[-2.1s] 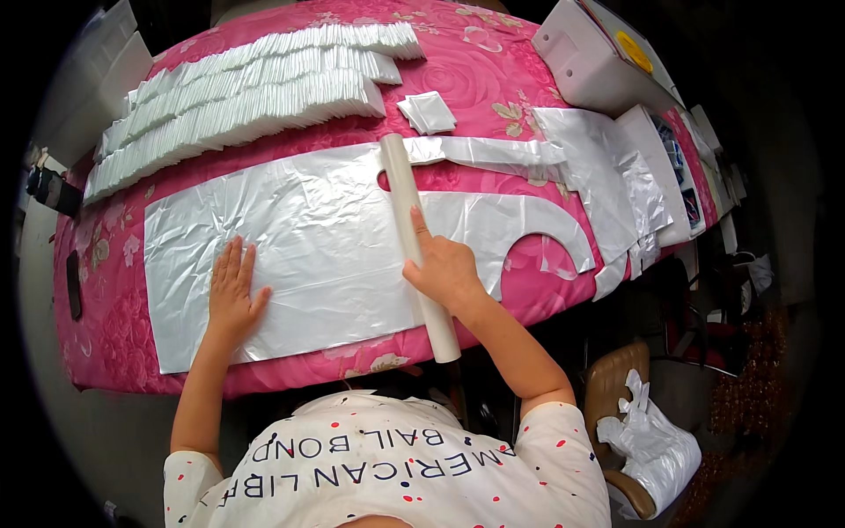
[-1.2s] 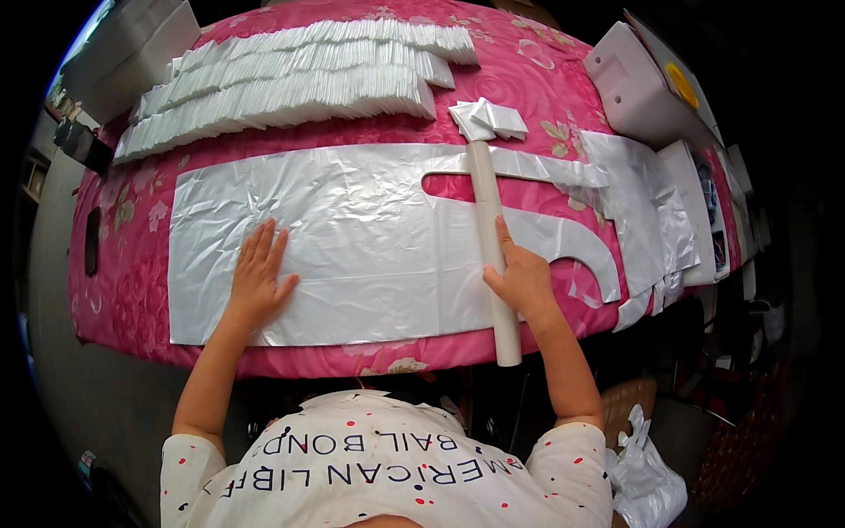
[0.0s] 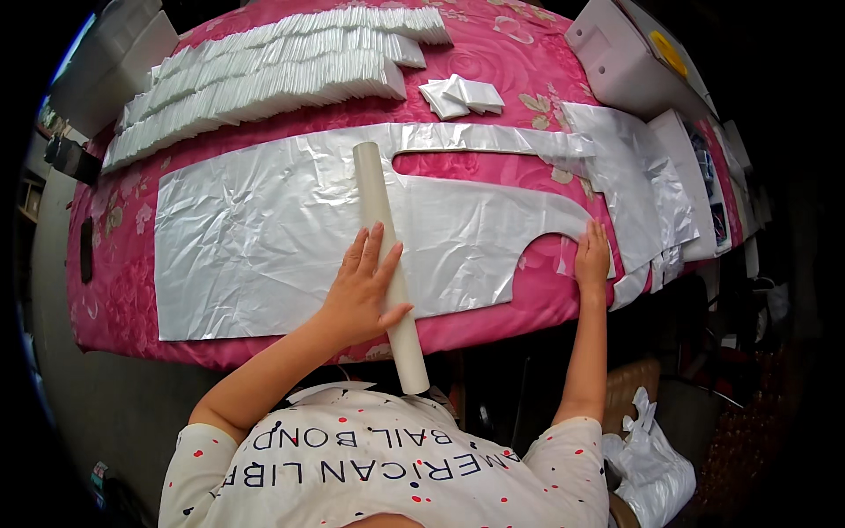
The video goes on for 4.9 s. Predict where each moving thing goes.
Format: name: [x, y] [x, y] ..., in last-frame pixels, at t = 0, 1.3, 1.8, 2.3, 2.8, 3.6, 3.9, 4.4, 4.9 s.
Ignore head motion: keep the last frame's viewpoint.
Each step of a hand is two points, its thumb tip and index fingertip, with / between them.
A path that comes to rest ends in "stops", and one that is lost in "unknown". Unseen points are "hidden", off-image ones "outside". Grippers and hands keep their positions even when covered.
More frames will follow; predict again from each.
thin white plastic apron: [350, 224] [327, 233] [295, 243] [279, 240] [296, 233] [296, 235] [275, 236] stops
left hand: [402, 306]/[395, 247] [407, 293]/[400, 238] [204, 279]/[209, 268] [354, 265]/[357, 226] [373, 269]/[369, 225] [377, 269]/[372, 225] [374, 262]/[365, 217] [226, 238]/[224, 226] [239, 203]/[241, 182]
right hand: [572, 234]/[578, 217] [491, 246]/[501, 242] [387, 342]/[400, 311] [391, 360]/[421, 347] [378, 175]/[390, 205] [610, 100]/[602, 85] [411, 96]/[406, 65] [331, 257]/[311, 197] [394, 289]/[390, 241]

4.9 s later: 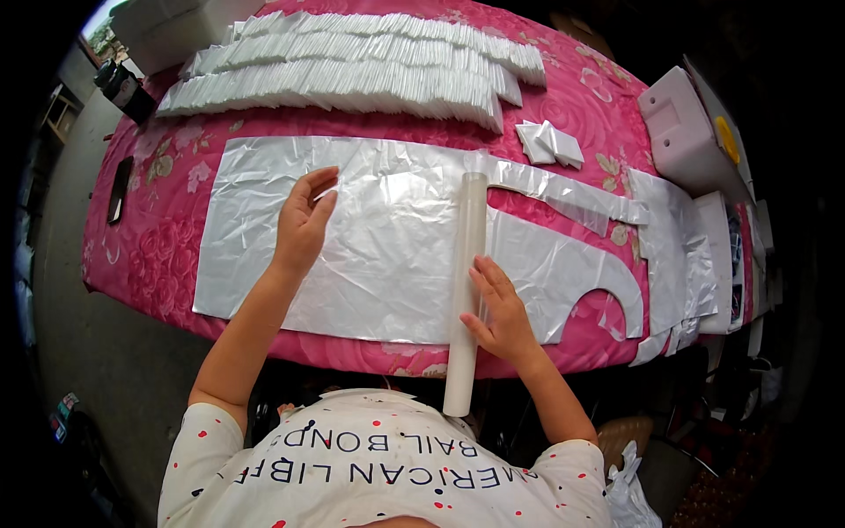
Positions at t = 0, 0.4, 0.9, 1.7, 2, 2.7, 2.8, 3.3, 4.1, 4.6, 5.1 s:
white plastic tube: [467, 292] [463, 294] [395, 280] [268, 263] [260, 263] [238, 249] [248, 243] [534, 226] [508, 246] [420, 240] [363, 321]
thin white plastic apron: [350, 238] [359, 240] [357, 242] [263, 237] [259, 238] [233, 210] [243, 197] [569, 206] [556, 227] [457, 208] [391, 291]
left hand: [327, 193]/[332, 172] [432, 158]/[447, 176] [335, 185]/[344, 176] [264, 352]/[244, 313] [260, 357]/[234, 318] [242, 360]/[259, 320] [235, 364]/[283, 321] [467, 311]/[464, 284] [449, 328]/[450, 298] [377, 299]/[386, 288] [319, 377]/[330, 372]
right hand: [463, 314]/[472, 269] [463, 318]/[470, 272] [339, 331]/[324, 290] [232, 279]/[217, 248] [268, 274]/[254, 240] [214, 218]/[234, 190] [230, 203]/[234, 184] [526, 223]/[526, 207] [514, 242]/[520, 226] [409, 224]/[424, 214] [472, 196]/[476, 190]

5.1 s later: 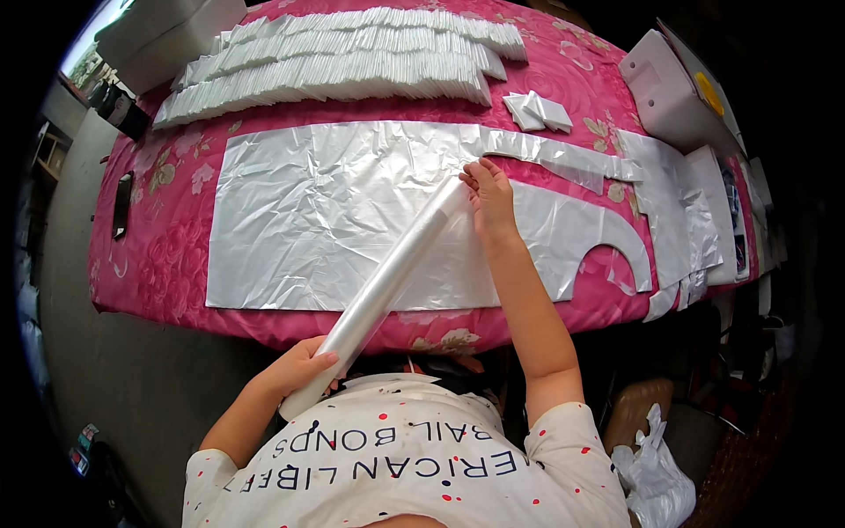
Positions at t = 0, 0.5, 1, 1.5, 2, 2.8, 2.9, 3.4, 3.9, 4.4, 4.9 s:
white plastic tube: [376, 297] [365, 306] [368, 315] [399, 315] [413, 250] [491, 198] [501, 197] [415, 213] [406, 155] stops
thin white plastic apron: [401, 261] [388, 271] [436, 239] [423, 229] [405, 216] [402, 232] [405, 228] [401, 246] [399, 246] [398, 294] [398, 284]
left hand: [338, 355]/[348, 352] [317, 357]/[351, 365] [307, 396]/[326, 382] [324, 332]/[340, 300] [399, 352]/[410, 292] [407, 358]/[416, 299] [403, 358]/[415, 299] [403, 342]/[420, 310] [390, 348]/[409, 320] [370, 344]/[386, 324] [377, 289]/[385, 254]
right hand: [469, 164]/[472, 160] [432, 206]/[436, 214] [500, 168]/[501, 173] [469, 155]/[471, 161] [427, 157]/[432, 163] [496, 222]/[492, 188] [504, 221]/[500, 185] [436, 221]/[412, 196] [429, 199]/[408, 170] [421, 292]/[393, 272] [418, 270]/[406, 257]

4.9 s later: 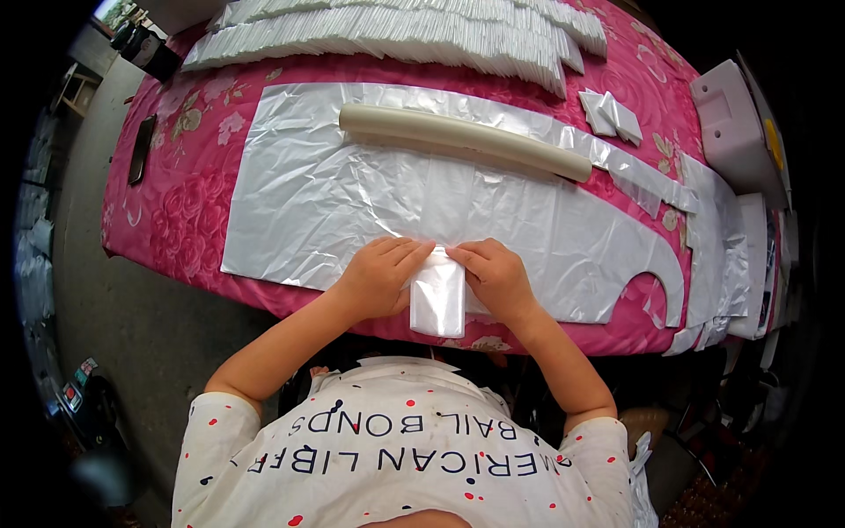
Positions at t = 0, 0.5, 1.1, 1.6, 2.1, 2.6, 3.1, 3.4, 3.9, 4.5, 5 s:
thin white plastic apron: [438, 277] [449, 223] [448, 215] [441, 266] [440, 222] [447, 218] [447, 220] [450, 223] [452, 206] [359, 325] [622, 117]
left hand: [414, 277]/[429, 242] [446, 281]/[443, 224] [424, 246]/[443, 211] [413, 286]/[435, 262] [425, 235]/[406, 195] [434, 240]/[431, 192] [467, 265]/[448, 194] [467, 269]/[448, 193] [394, 281]/[394, 249] [347, 334]/[351, 329] [387, 315]/[389, 293]
right hand: [462, 264]/[452, 249] [458, 226]/[463, 235] [469, 227]/[458, 199] [465, 272]/[448, 259] [458, 225]/[461, 241] [457, 221]/[464, 241] [458, 221]/[464, 242] [457, 236]/[467, 242] [426, 219]/[433, 182] [362, 326]/[351, 300] [635, 117]/[633, 115]

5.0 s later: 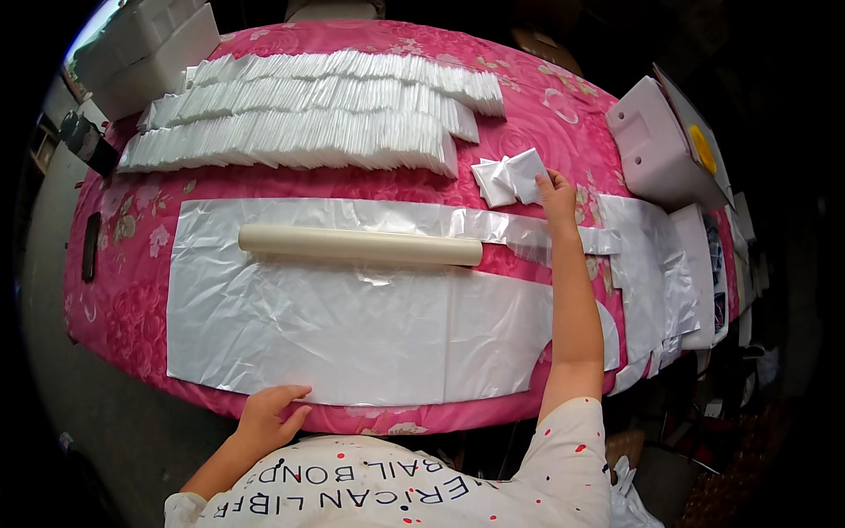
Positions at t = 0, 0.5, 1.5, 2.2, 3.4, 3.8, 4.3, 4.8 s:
white plastic tube: [359, 246] [356, 246] [420, 335] stops
thin white plastic apron: [526, 174] [503, 181] stops
thin white plastic apron: [370, 301] [370, 301] [374, 288] [339, 300] [321, 295] [319, 296] stops
left hand: [308, 412]/[306, 392] [305, 399]/[308, 378] [443, 390]/[449, 343] [353, 355]/[358, 349] [404, 354]/[402, 308] [401, 356]/[402, 310] [403, 351]/[401, 303] [285, 294]/[284, 278]
right hand: [537, 172]/[537, 169] [455, 241]/[462, 211] [595, 321]/[603, 309] [377, 432]/[374, 409] [423, 251]/[427, 278] [594, 207]/[584, 188] [603, 169]/[593, 146] [384, 307]/[409, 224]

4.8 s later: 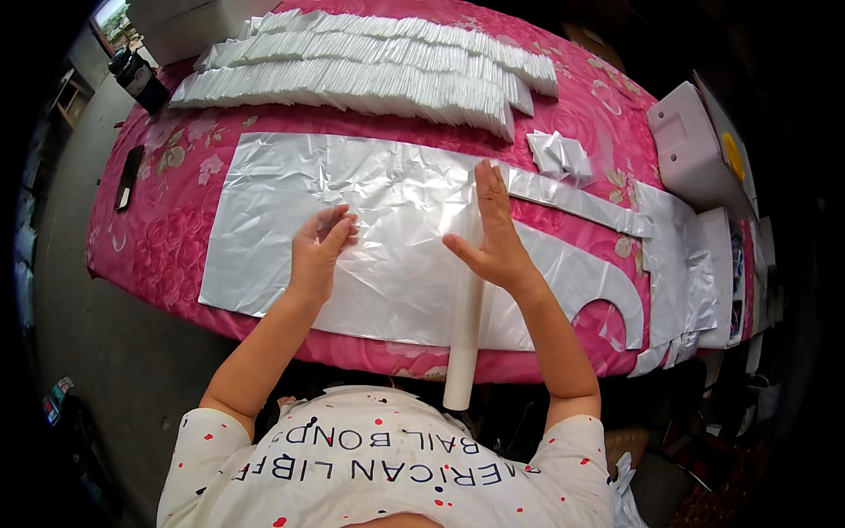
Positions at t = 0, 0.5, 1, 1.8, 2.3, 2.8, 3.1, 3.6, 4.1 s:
white plastic tube: [469, 288] [470, 292] [462, 291] [251, 251] [279, 261] [299, 245] [360, 222] [376, 259] [354, 323]
thin white plastic apron: [363, 238] [362, 238] [359, 239] [248, 224] [282, 236] [297, 205] [369, 183] [392, 223] [381, 286]
left hand: [345, 224]/[344, 210] [374, 156]/[385, 145] [416, 152]/[431, 172] [222, 323]/[219, 302] [260, 358]/[234, 309] [281, 371]/[311, 324] [349, 345]/[345, 303] [353, 328]/[371, 309] [330, 370]/[333, 374]
right hand: [444, 244]/[478, 169] [463, 328]/[477, 274] [451, 326]/[455, 275] [285, 256]/[271, 226] [258, 302]/[251, 263] [271, 223]/[294, 181] [335, 191]/[342, 176] [366, 236]/[369, 223] [476, 183]/[472, 183]

